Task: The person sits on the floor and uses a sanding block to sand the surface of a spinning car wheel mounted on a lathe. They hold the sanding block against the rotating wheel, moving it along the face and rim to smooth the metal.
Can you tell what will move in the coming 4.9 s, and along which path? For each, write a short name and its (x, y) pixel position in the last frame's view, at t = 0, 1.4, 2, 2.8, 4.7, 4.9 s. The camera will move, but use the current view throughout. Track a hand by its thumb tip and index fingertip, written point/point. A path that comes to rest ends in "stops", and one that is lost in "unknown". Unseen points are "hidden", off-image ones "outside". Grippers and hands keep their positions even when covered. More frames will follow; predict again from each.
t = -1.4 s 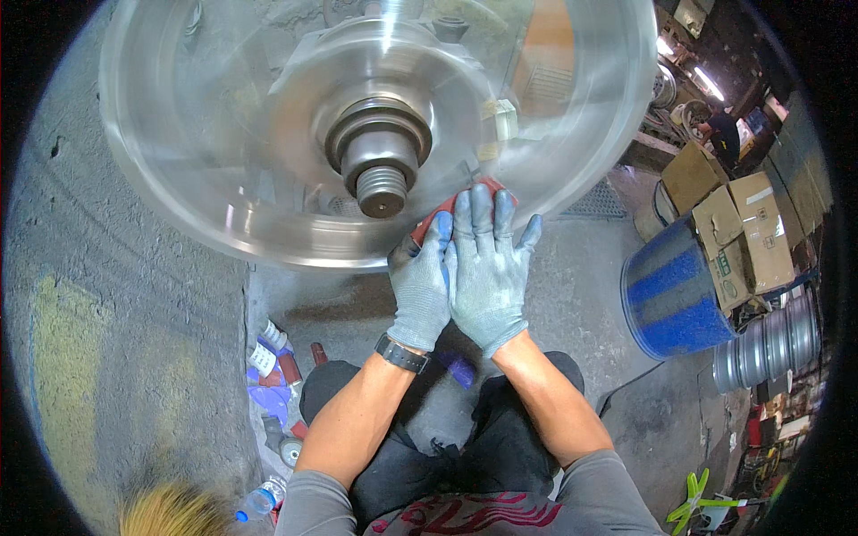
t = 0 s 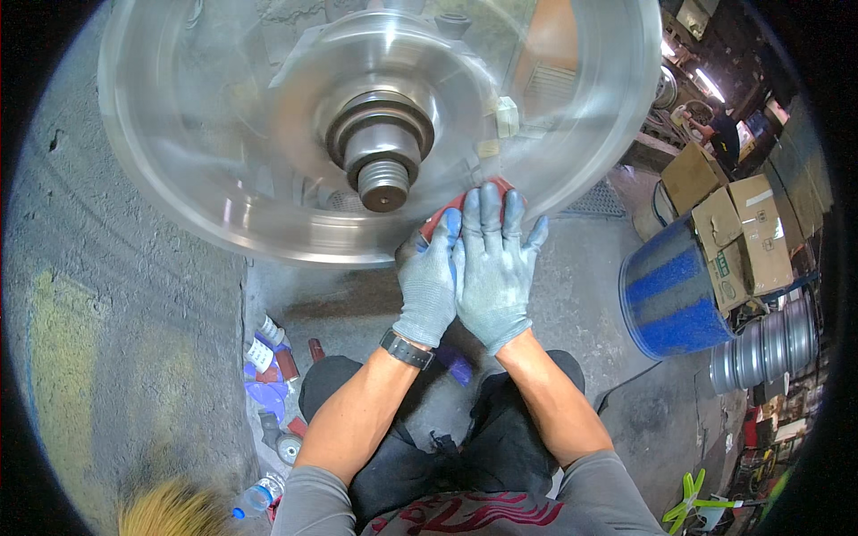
red sandpaper sanding block: (466, 212) (467, 212) (463, 210) (461, 209) (438, 197) (431, 196)
left hand: (449, 215)/(457, 209) (449, 219)/(455, 210) (445, 215)/(453, 212) (441, 215)/(450, 212) (419, 207)/(429, 203) (411, 208)/(421, 200)

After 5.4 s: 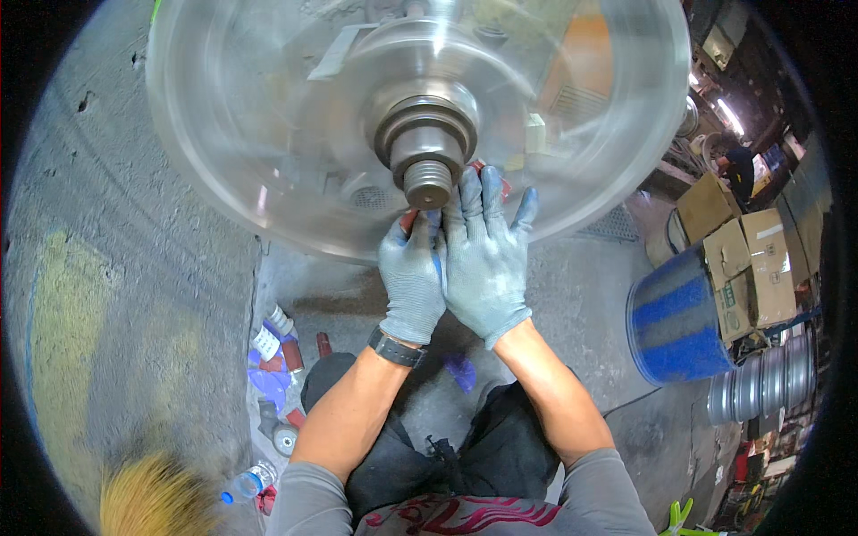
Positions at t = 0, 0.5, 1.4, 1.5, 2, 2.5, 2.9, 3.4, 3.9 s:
red sandpaper sanding block: (453, 200) (484, 244) (540, 262) (539, 263) (538, 258) (504, 211) (492, 194) (479, 195) (474, 190)
left hand: (425, 210)/(432, 199) (470, 252)/(472, 247) (514, 280)/(507, 261) (513, 279)/(506, 259) (511, 265)/(520, 257) (481, 236)/(488, 222) (467, 236)/(472, 221) (467, 235)/(466, 216) (455, 229)/(462, 213)
right hand: (443, 239)/(456, 182) (481, 288)/(503, 219) (578, 262)/(563, 244) (582, 255)/(570, 238) (575, 243)/(568, 222) (475, 267)/(508, 202) (456, 245)/(500, 180) (446, 244)/(485, 179) (437, 241)/(477, 175)

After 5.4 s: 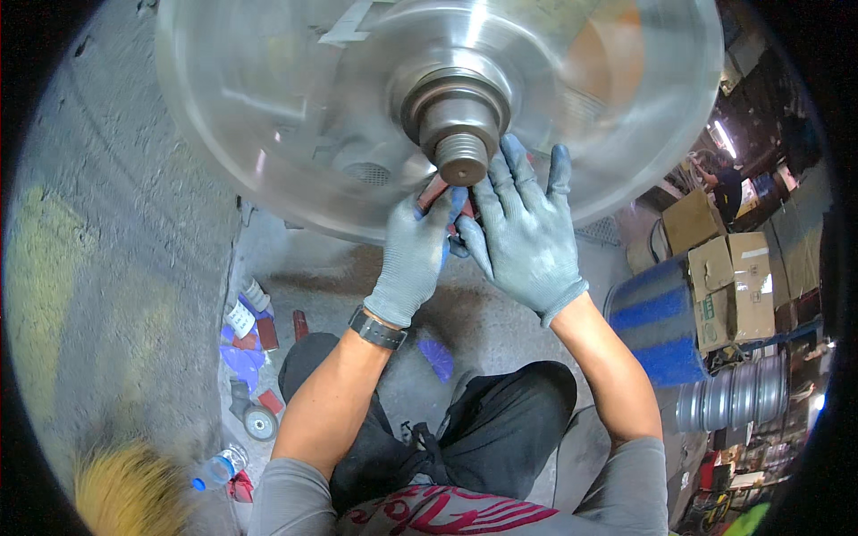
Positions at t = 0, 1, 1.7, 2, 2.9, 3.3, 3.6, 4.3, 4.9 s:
red sandpaper sanding block: (469, 182) (475, 176) (466, 166) (468, 169) (478, 173) (479, 173) (480, 170) (482, 170) (472, 172)
left hand: (460, 189)/(467, 192) (449, 197)/(458, 188) (456, 209)/(450, 178) (447, 193)/(453, 185) (452, 191)/(462, 179) (455, 192)/(463, 174) (458, 195)/(466, 176) (466, 201)/(470, 182) (448, 211)/(457, 185)

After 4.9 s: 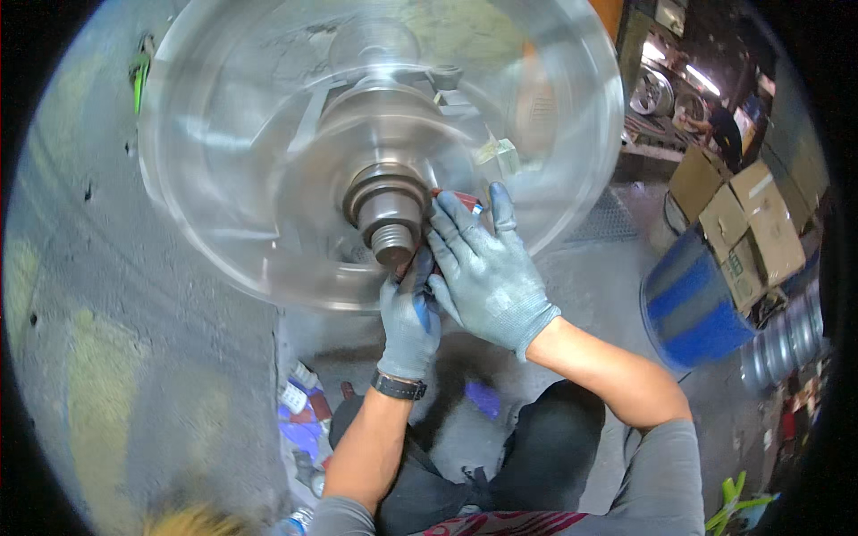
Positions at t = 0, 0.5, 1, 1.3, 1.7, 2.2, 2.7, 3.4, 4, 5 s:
red sandpaper sanding block: (437, 233) (422, 229) (407, 230) (412, 229) (418, 227) (424, 224) (424, 223) (426, 222) stops
left hand: (429, 272)/(432, 246) (432, 277)/(415, 239) (438, 282)/(403, 234) (435, 288)/(403, 236) (438, 279)/(412, 233) (431, 271)/(415, 240) (433, 271)/(418, 242) (433, 271)/(424, 242) (449, 280)/(429, 244) (456, 281)/(433, 236)
right hand: (437, 278)/(439, 227) (427, 271)/(427, 228) (418, 274)/(411, 228) (423, 270)/(418, 225) (431, 269)/(425, 230) (434, 270)/(429, 234) (435, 268)/(432, 226) (433, 267)/(436, 222) (439, 269)/(439, 219) (439, 269)/(442, 226)

